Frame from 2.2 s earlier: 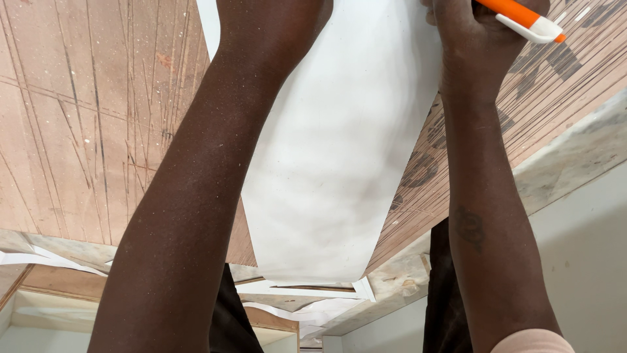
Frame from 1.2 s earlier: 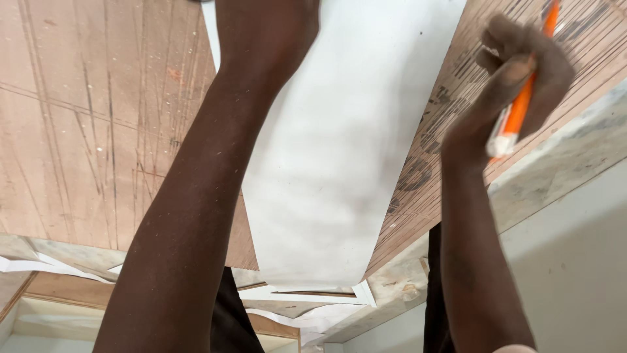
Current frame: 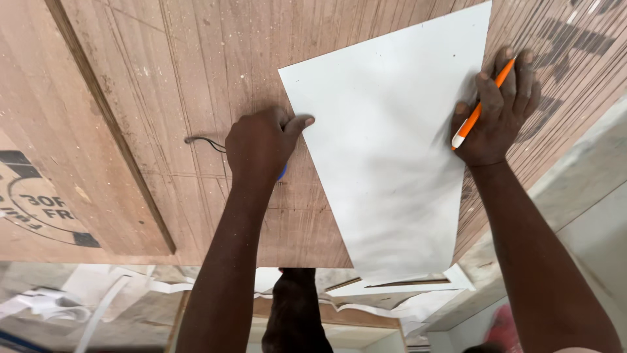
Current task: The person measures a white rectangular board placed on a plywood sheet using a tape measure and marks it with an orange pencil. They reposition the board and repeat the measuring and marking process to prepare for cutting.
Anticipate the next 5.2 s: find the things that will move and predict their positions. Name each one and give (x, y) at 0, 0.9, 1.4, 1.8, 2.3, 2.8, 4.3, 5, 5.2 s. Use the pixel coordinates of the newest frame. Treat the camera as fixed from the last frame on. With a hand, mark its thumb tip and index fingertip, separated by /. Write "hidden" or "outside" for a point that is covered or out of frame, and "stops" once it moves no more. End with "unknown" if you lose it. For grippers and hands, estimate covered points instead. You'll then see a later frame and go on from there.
white rectangular laminate board: (394, 147) (380, 160) (378, 158) (378, 158) (378, 158) (378, 158) (390, 206) (393, 219) (413, 225)
orange and white pencil: (483, 103) (481, 77) (472, 63) (469, 63) (477, 63) (474, 62) (412, 315) (422, 282) (427, 269)
blue and white tape measure: (278, 169) (266, 163) (267, 163) (267, 163) (267, 162) (267, 162) hidden (337, 305) (344, 291)
left hand: (309, 124)/(286, 138) (303, 117)/(292, 131) (304, 116)/(291, 130) (304, 116)/(292, 127) (304, 115)/(292, 127) (304, 116)/(293, 129) (351, 126)/(343, 115) (362, 279)/(355, 256) (369, 264)/(360, 236)
right hand: (460, 103)/(479, 71) (456, 65)/(451, 46) (443, 38)/(448, 46) (443, 35)/(446, 44) (446, 36)/(450, 46) (442, 32)/(444, 46) (411, 306)/(412, 305) unknown

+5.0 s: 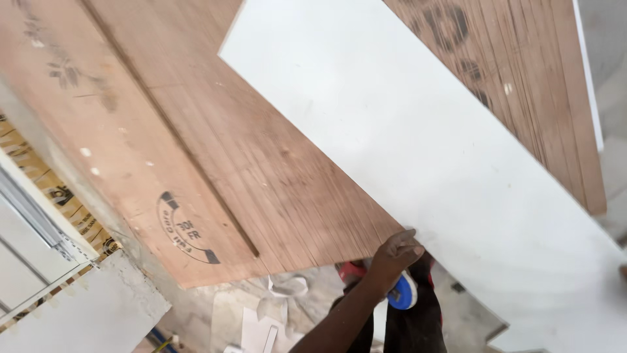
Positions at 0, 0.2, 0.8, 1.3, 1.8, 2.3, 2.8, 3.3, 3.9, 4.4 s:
white rectangular laminate board: (421, 162) (414, 143) (350, 129) (352, 169) (351, 173) (295, 141) (313, 168) (314, 191) (324, 211) (339, 233)
orange and white pencil: (557, 258) (530, 223) (430, 96) (469, 214) (454, 284) (423, 245) (410, 236) (397, 236) (415, 238) (439, 228)
blue and white tape measure: (402, 291) (385, 257) (335, 263) (327, 253) (317, 266) (290, 236) (287, 232) (276, 234) hidden hidden
left hand: (418, 247)/(414, 231) (392, 210)/(388, 192) (338, 222)/(337, 214) (325, 219)/(316, 220) (316, 232)/(312, 235) (284, 206)/(280, 207) (280, 201)/(275, 205) (270, 202)/(266, 205) (357, 238)/(346, 226) (357, 230)/(344, 223)

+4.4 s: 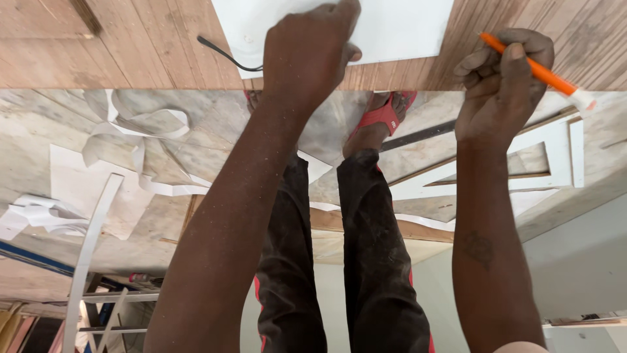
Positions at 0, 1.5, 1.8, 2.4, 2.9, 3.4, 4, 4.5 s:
orange and white pencil: (537, 71) (394, 159) (445, 136) (499, 122) (485, 123) (447, 139) (436, 144) (392, 164)
blue and white tape measure: hidden (378, 156) (430, 130) (482, 113) (469, 113) (440, 128) (426, 134) (377, 148)
left hand: (359, 45)/(344, 20) (309, 168)/(302, 165) (256, 151)/(255, 147) (266, 137)/(261, 129) (275, 135)/(269, 126) (288, 135)/(281, 126) (297, 133)/(296, 130) (350, 143)/(358, 119)
right hand: (505, 56)/(497, 51) (371, 156)/(382, 142) (412, 128)/(436, 120) (461, 117)/(491, 109) (448, 117)/(476, 108) (418, 131)/(440, 122) (408, 133)/(427, 130) (369, 145)/(382, 140)

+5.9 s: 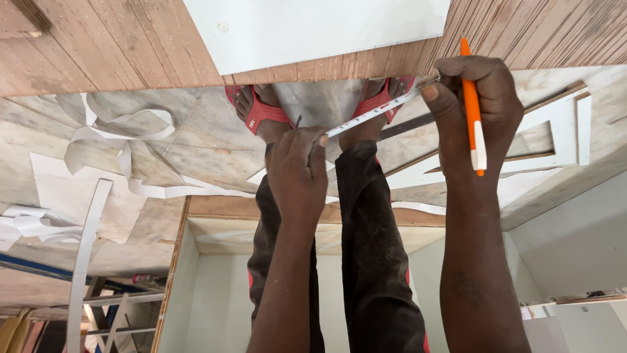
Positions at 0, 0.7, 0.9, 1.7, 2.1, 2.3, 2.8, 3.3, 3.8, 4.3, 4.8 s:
orange and white pencil: (472, 106) (365, 155) (435, 133) (563, 66) (552, 60) (539, 49) (521, 55) stops
blue and white tape measure: (315, 145) (346, 145) (422, 119) (522, 34) (520, 24) (515, 20) (509, 29) stops
left hand: (322, 138)/(321, 132) (315, 135)/(319, 132) (290, 128)/(296, 126) (244, 111)/(215, 88) (242, 107)/(212, 86) (244, 107)/(216, 86) stops
right hand: (422, 87)/(446, 73) (341, 154)/(349, 129) (402, 117)/(416, 109) (512, 50)/(523, 38) (502, 48)/(519, 32) (494, 44)/(512, 31) (489, 60)/(515, 50) (489, 62)/(517, 52) (491, 61)/(516, 51) (488, 60)/(514, 51) (496, 61)/(513, 52)

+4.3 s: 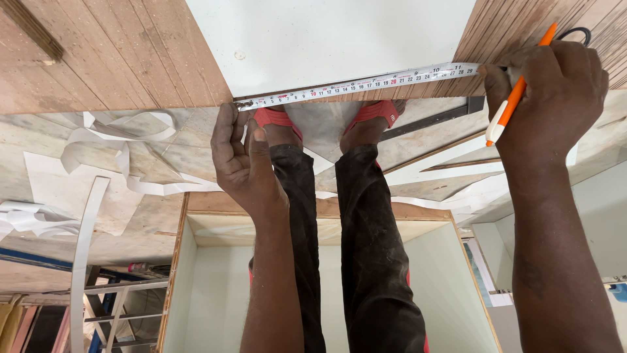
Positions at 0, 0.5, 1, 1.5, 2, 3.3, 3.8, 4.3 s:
orange and white pencil: (519, 87) (520, 87) (521, 85) (521, 84) (520, 85) (478, 125) (517, 141) (519, 138)
blue and white tape measure: (511, 75) (511, 73) (511, 73) (512, 72) (511, 73) (332, 195) (331, 204) (312, 200)
left hand: (260, 131)/(226, 110) (257, 133)/(227, 109) (259, 133)/(227, 110) (260, 134)/(227, 110) (262, 133)/(227, 110) (315, 161)/(332, 150) (346, 172)/(349, 165) (327, 171)/(326, 163)
right hand: (489, 89)/(514, 85) (497, 90)/(513, 85) (489, 88)/(514, 81) (491, 88)/(514, 79) (492, 88)/(515, 84) (454, 111)/(441, 99) (514, 122)/(511, 88) (494, 103)/(502, 99)

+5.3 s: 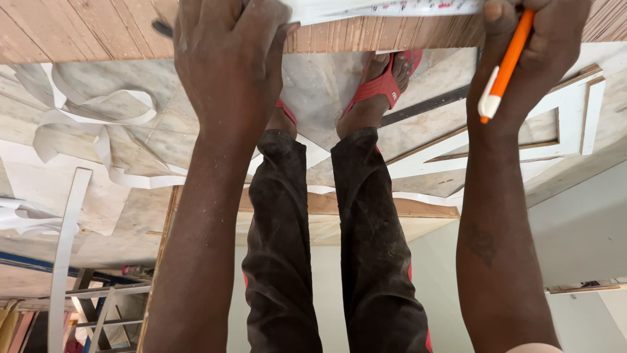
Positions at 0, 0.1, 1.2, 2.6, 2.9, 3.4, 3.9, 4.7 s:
orange and white pencil: (512, 56) (508, 49) (485, 49) (483, 44) (483, 44) (483, 41) (486, 72) (480, 39)
blue and white tape measure: (260, 24) (259, 28) (262, 49) (266, 45) (267, 45) (267, 44) (277, 75) (281, 71)
left hand: (285, 23)/(277, 20) (283, 20)/(283, 4) (276, 39)/(281, 22) (280, 32)/(278, 23) (278, 35)/(280, 24) (280, 32)/(278, 19) (275, 16)/(273, 17) (274, 27)/(274, 20)
right hand: (495, 7)/(506, 20) outside/(522, 12) (528, 5)/(517, 8) outside (532, 2)/(508, 8) outside (457, 32)/(460, 21) (411, 5)/(423, 25)

